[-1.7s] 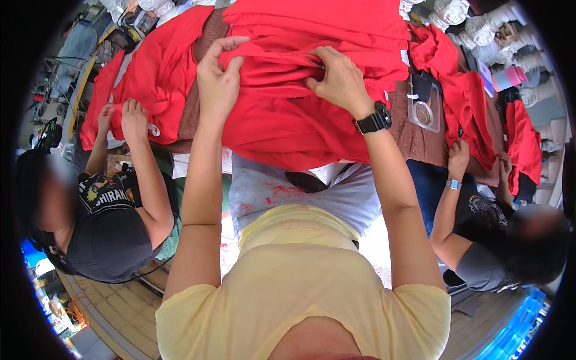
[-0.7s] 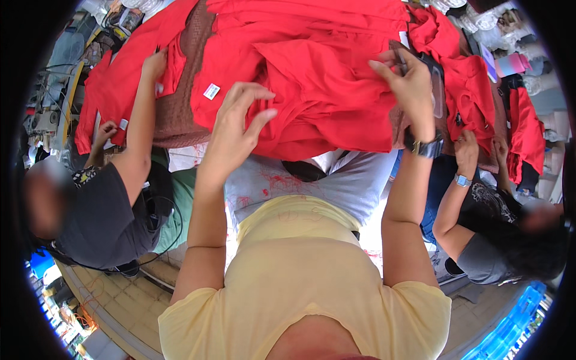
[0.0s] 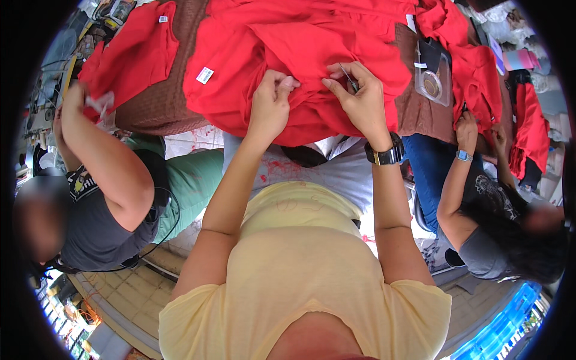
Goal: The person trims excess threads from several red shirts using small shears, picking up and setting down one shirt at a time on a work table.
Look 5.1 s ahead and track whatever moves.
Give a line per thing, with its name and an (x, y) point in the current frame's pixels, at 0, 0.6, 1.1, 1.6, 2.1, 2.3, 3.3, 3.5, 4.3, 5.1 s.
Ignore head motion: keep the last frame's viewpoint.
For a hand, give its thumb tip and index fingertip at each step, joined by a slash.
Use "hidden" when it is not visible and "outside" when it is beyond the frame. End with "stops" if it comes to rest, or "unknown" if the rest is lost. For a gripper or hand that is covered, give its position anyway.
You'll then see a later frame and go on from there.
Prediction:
small black thread shears: (351, 82) (330, 90) (321, 102) (322, 104) (314, 104) hidden hidden hidden (330, 102) (344, 107)
left hand: (293, 76)/(291, 79) (286, 88)/(289, 90) (288, 84)/(292, 88) (297, 77)/(294, 83) (285, 92)/(285, 91) (301, 89)/(291, 91) (282, 95)/(282, 98) (287, 98)/(285, 99) (291, 112)/(289, 107) (292, 111)/(287, 98)
right hand: (330, 82)/(333, 69) (313, 89)/(316, 77) (306, 101)/(310, 89) (306, 106)/(310, 91) (315, 85)/(308, 107) (332, 80)/(322, 103) (294, 82)/(297, 104) (292, 81)/(296, 106) (310, 96)/(310, 104) (332, 94)/(327, 103)

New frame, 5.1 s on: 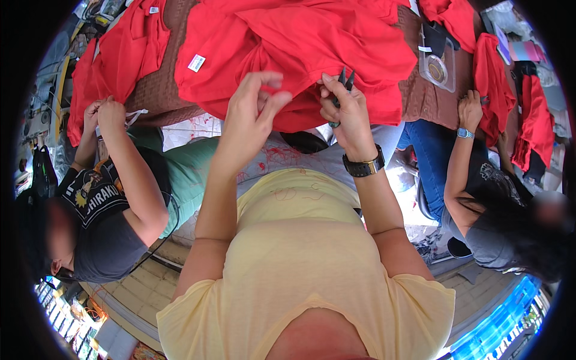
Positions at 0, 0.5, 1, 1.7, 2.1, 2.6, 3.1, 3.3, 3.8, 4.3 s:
small black thread shears: (342, 91) (335, 95) (318, 109) (327, 96) (332, 89) hidden hidden hidden (327, 85) (328, 77)
left hand: (286, 97)/(280, 84) (289, 79)/(295, 83) (291, 87)/(295, 89) (284, 86)/(287, 88) (290, 88)/(294, 85) (291, 88)/(292, 88) (291, 90)/(291, 92) (295, 98)/(295, 99) (291, 88)/(287, 74) (294, 75)/(294, 74)
right hand: (328, 77)/(324, 87) (316, 86)/(316, 96) (317, 93)/(309, 115) (304, 93)/(306, 118) (307, 82)/(306, 91) (306, 96)/(313, 114) (299, 90)/(303, 113) (301, 89)/(300, 114) (322, 87)/(315, 69) (326, 76)/(324, 62)

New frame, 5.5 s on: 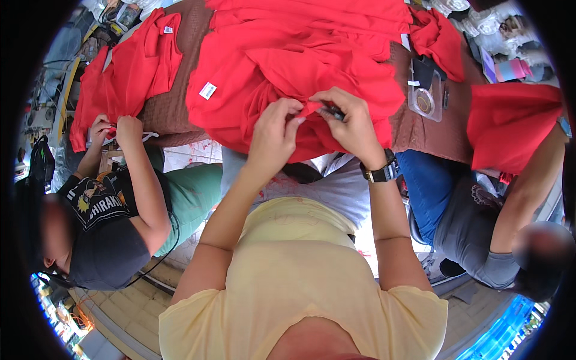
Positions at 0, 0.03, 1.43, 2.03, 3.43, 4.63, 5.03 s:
small black thread shears: (333, 112) (338, 108) (348, 73) (372, 80) (436, 63) (363, 67) (364, 69)
red shirt: (295, 94) (295, 94) (295, 94) (299, 89) (320, 46) (319, 13) (319, 13)
red shirt: hidden hidden hidden hidden (310, 130) (295, 88) (294, 87)
left hand: (302, 121)/(295, 112) (301, 116)/(295, 109) (293, 115)/(292, 99) (287, 90)/(290, 90) (201, 20)/(189, 27) (298, 76)/(286, 59) (322, 71)/(321, 66)
right hand: (321, 109)/(319, 98) (321, 108)/(317, 97) (331, 70)/(333, 85) (349, 72)/(357, 70) (419, 42)/(422, 38) (348, 70)/(345, 69) (353, 75)/(348, 75)

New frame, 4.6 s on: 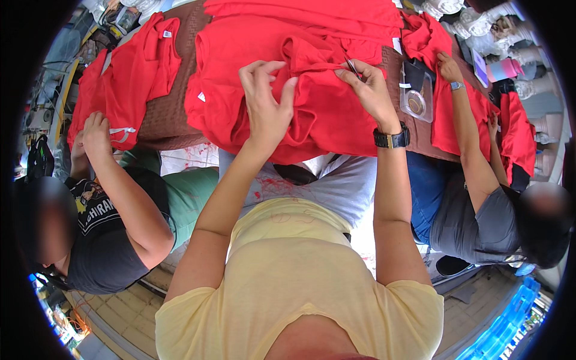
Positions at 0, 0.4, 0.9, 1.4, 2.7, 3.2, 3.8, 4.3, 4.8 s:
small black thread shears: (354, 70) (354, 72) (361, 81) (361, 98) (362, 100) (317, 111) (341, 117) (341, 107) (342, 111)
left hand: (291, 80)/(279, 64) (314, 75)/(314, 70) (322, 86)/(319, 79) (295, 99)/(298, 100) (306, 102)/(304, 101) (305, 103)/(305, 102) (286, 126)/(292, 116) (307, 81)/(308, 76) (309, 97)/(305, 98)
right hand: (339, 73)/(337, 72) (344, 77)/(339, 78) (347, 75)/(351, 94) (347, 90)/(349, 106) (344, 92)/(349, 103) (324, 106)/(314, 126) (344, 104)/(334, 129) (335, 90)/(326, 90) (329, 103)/(328, 107)

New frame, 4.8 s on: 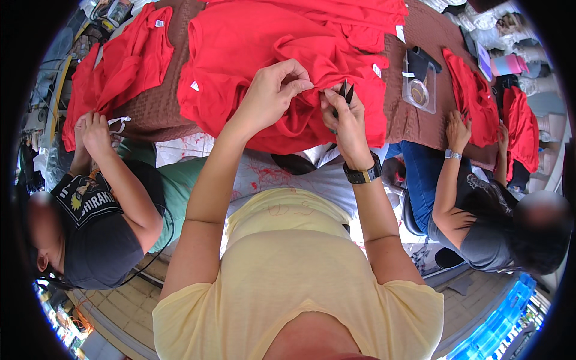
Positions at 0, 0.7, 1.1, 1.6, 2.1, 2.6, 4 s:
small black thread shears: (343, 101) (323, 118) (321, 113) (341, 103) (348, 91) (352, 91) (347, 100)
left hand: (308, 85)/(304, 86) (299, 103)/(298, 104) (306, 110)/(302, 110) (300, 100)/(291, 88) (318, 92)/(310, 78) (313, 82)/(311, 80) (316, 91)/(313, 85)
right hand: (329, 92)/(328, 95) (328, 101)/(314, 127) (324, 93)/(317, 120) (318, 97)/(324, 82) (327, 83)/(333, 86) (333, 80)/(342, 89) (326, 90)/(331, 84)

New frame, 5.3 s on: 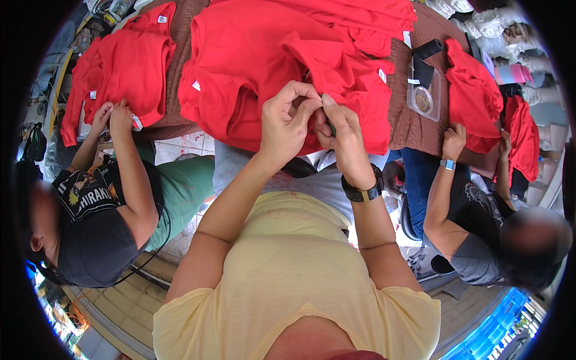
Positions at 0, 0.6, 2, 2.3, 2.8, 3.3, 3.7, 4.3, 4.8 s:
small black thread shears: (329, 124) (332, 121) (354, 101) (351, 102) (362, 103) (369, 109) (330, 108) (338, 125) (363, 76)
left hand: (319, 99)/(316, 99) (318, 100)/(316, 103) (308, 86)/(311, 85) (302, 70)/(315, 76) (310, 99)/(309, 90) (318, 102)/(317, 99) (320, 101)/(319, 99) (322, 105)/(321, 104) (322, 96)/(315, 90)
right hand: (330, 97)/(320, 124) (331, 97)/(324, 123) (334, 86)/(336, 91) (332, 88)/(336, 91) (342, 93)/(344, 94) (355, 92)/(354, 91) (335, 106)/(328, 125) (332, 100)/(329, 124) (343, 86)/(333, 64)

